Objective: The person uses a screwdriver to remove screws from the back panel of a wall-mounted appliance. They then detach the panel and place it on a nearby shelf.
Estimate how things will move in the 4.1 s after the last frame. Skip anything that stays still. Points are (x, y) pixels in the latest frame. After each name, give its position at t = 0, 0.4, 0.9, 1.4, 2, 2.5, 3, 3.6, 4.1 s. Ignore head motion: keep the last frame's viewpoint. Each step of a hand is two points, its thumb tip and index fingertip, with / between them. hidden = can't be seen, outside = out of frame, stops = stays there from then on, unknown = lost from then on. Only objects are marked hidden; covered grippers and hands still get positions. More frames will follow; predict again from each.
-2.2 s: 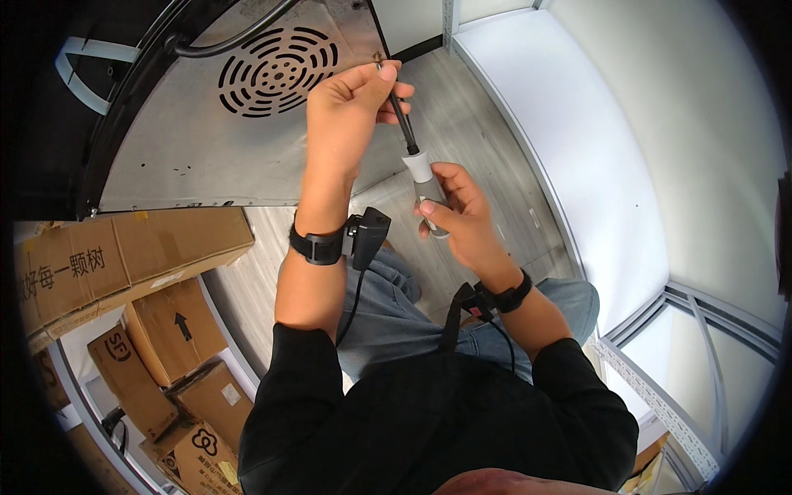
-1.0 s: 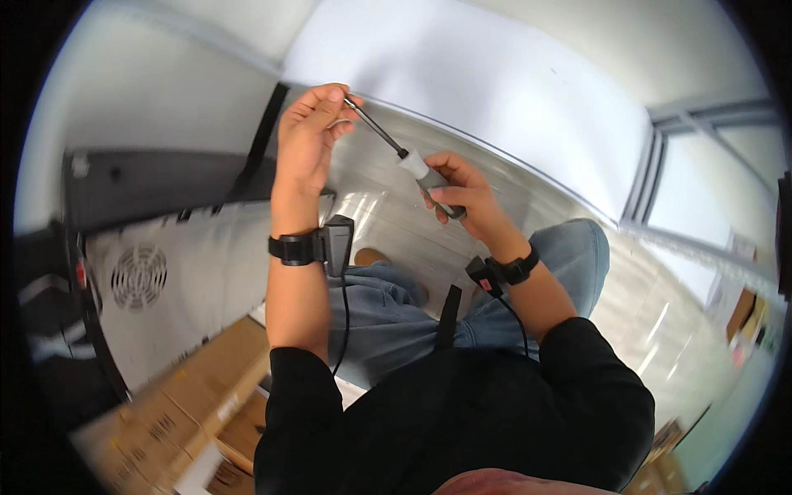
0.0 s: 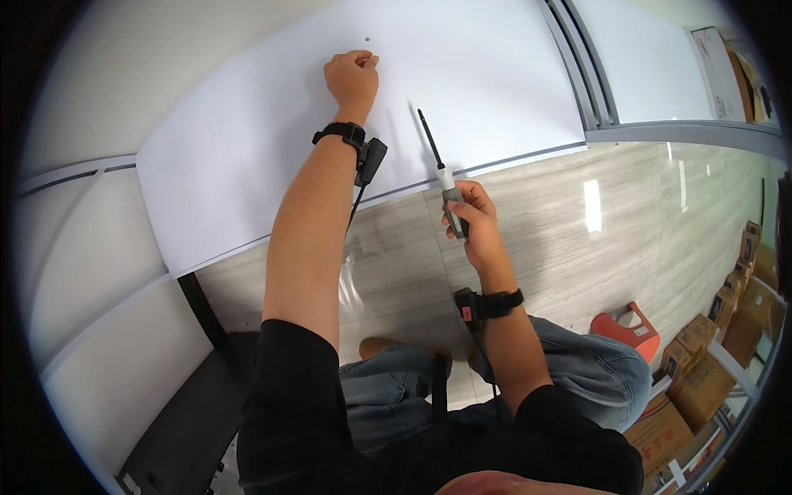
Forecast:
gray-handled screwdriver: (445, 178) (449, 180) (334, 258) (317, 416) (312, 432) (309, 434) (307, 434) (305, 426) (308, 427)
small metal screw: (416, 61) (458, 42) stops
left hand: (374, 60)/(370, 59) (382, 59)/(373, 54) (246, 247)/(255, 227) (243, 430)/(232, 408) (241, 436)/(231, 413) (239, 438)/(233, 421) (237, 437)/(233, 420) (240, 431)/(231, 417) (240, 429)/(231, 417)
right hand: (451, 204)/(452, 188) (456, 206)/(454, 189) (365, 274)/(348, 255) (356, 423)/(323, 402) (348, 443)/(321, 422) (345, 439)/(320, 423) (336, 432)/(317, 428) (341, 423)/(309, 422) (343, 437)/(318, 408)

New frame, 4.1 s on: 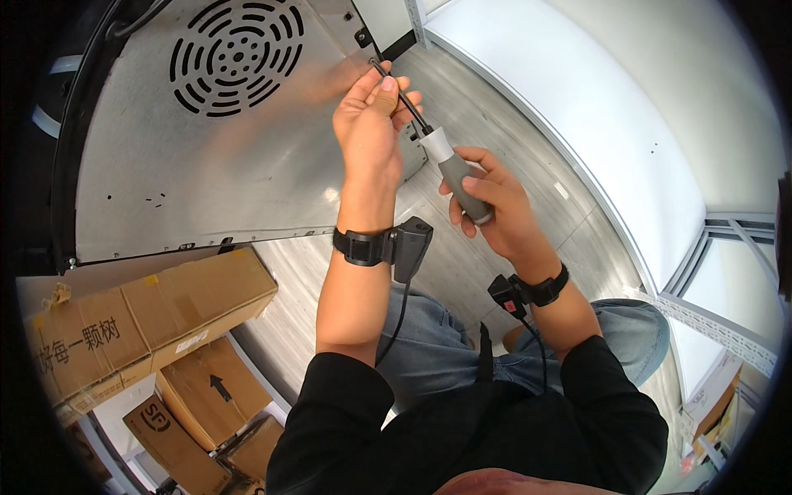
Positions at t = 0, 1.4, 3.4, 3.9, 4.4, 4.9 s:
gray-handled screwdriver: (437, 146) (435, 146) (443, 153) (497, 135) (593, 154) (615, 229)
small metal screw: (371, 61) (372, 63) (375, 66) (466, 59) (625, 100) (671, 154)
left hand: (389, 77)/(392, 69) (386, 78)/(391, 67) (370, 76)/(387, 73) (442, 48)/(447, 48) (576, 74)/(579, 76) (628, 144)/(629, 143)
right hand: (467, 177)/(452, 152) (469, 176)/(447, 155) (456, 193)/(462, 162) (519, 167)/(517, 138) (596, 169)/(596, 163) (613, 239)/(612, 237)

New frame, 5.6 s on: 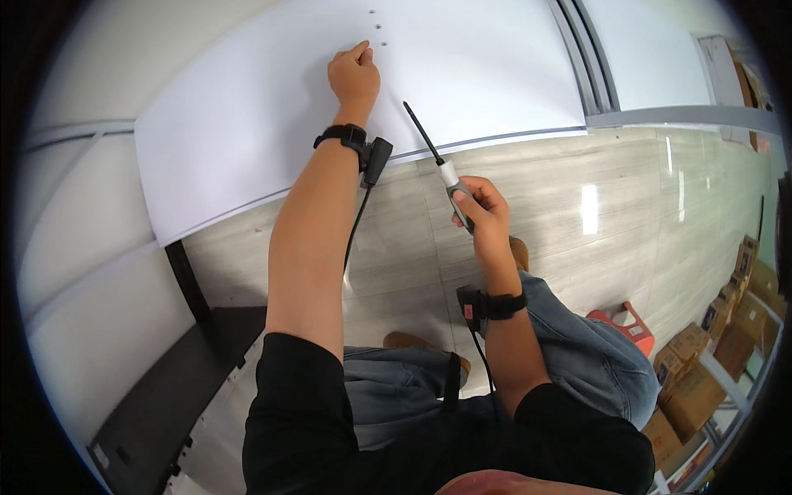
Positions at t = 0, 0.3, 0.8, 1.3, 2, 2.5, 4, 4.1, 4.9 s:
gray-handled screwdriver: (448, 173) (340, 213) (301, 326) (284, 346) (282, 341) (279, 344) (285, 335) stops
small metal screw: hidden hidden hidden (207, 348) (208, 356) (210, 370) (210, 381) (212, 394) (214, 400)
left hand: (365, 52)/(368, 46) (253, 170)/(270, 156) (230, 343)/(230, 321) (214, 355)/(209, 331) (214, 349)/(210, 325) (213, 350)/(210, 325) (221, 335)/(216, 323) (221, 337)/(216, 324) (222, 342)/(215, 325)
right hand: (455, 192)/(455, 183) (358, 225)/(354, 217) (329, 323)/(308, 310) (315, 352)/(290, 338) (312, 343)/(291, 334) (311, 358)/(288, 339) (317, 343)/(298, 320) (319, 348)/(302, 334) (318, 336)/(299, 327)

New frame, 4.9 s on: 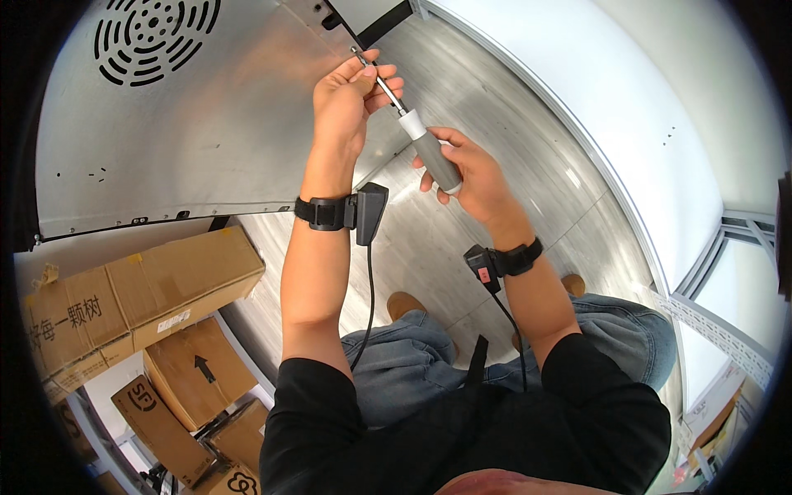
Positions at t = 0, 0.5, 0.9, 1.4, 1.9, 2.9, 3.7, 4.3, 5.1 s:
gray-handled screwdriver: (412, 124) (419, 123) (454, 127) (535, 139) (577, 176) (521, 130) (371, 143) stops
small metal screw: (354, 49) (352, 49) (384, 58) (529, 63) (578, 68) (589, 89) stops
left hand: (369, 64)/(378, 55) (350, 59)/(374, 57) (378, 66)/(393, 65) (490, 59)/(496, 62) (567, 88)/(564, 86) (498, 70)/(504, 77) (333, 105)/(343, 102) stops
right hand: (445, 147)/(424, 134) (427, 163)/(434, 132) (476, 155)/(468, 135) (552, 162)/(545, 148) (579, 197)/(577, 189) (532, 152)/(528, 145) (392, 154)/(384, 146) (395, 151)/(385, 146) (397, 146)/(387, 143)

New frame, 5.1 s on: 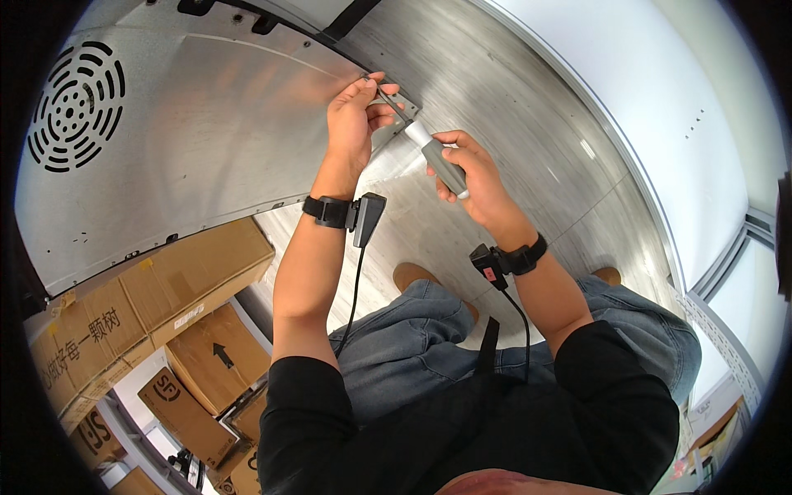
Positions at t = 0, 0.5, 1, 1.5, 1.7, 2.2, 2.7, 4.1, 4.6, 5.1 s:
gray-handled screwdriver: (417, 134) (418, 135) (415, 136) (413, 133) (410, 135) (408, 134) (411, 133) (490, 135) (621, 192) (620, 206)
small metal screw: (365, 75) (367, 74) (360, 78) (356, 78) (355, 78) (353, 78) (352, 78) (461, 65) (665, 119) (674, 131)
left hand: (369, 82)/(383, 77) (384, 80)/(388, 81) (374, 83)/(379, 78) (379, 83)/(377, 80) (373, 85)/(374, 80) (372, 85)/(371, 81) (370, 85)/(370, 81) (437, 67)/(451, 68) (637, 102)/(638, 103) (654, 119)/(655, 117)
right hand: (448, 150)/(434, 142) (427, 168)/(432, 143) (437, 152)/(422, 143) (420, 158)/(429, 136) (433, 150)/(425, 144) (418, 162)/(423, 140) (425, 161)/(425, 140) (511, 155)/(501, 139) (619, 208)/(615, 200) (617, 221)/(615, 213)

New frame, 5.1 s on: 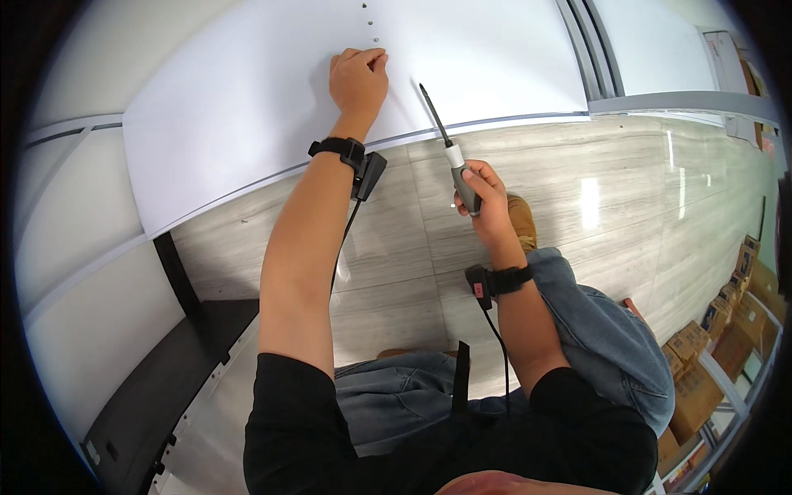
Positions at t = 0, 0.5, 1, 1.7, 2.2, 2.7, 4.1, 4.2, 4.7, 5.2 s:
gray-handled screwdriver: (454, 156) (412, 162) (323, 276) (314, 291) (314, 291) (314, 292) (318, 288) stops
small metal screw: (384, 52) (412, 36) (441, 22) stops
left hand: (382, 58)/(382, 55) (340, 100)/(339, 95) (268, 269)/(275, 256) (265, 287)/(268, 275) (265, 289)/(270, 277) (265, 291)/(270, 280) (271, 286)/(271, 282) stops
right hand: (467, 170)/(461, 165) (428, 176)/(421, 173) (340, 277)/(342, 276) (324, 295)/(330, 294) (324, 294)/(331, 294) (323, 294)/(330, 295) (337, 295)/(335, 282) (339, 294)/(335, 275) (333, 285)/(337, 285) (338, 294)/(339, 280)

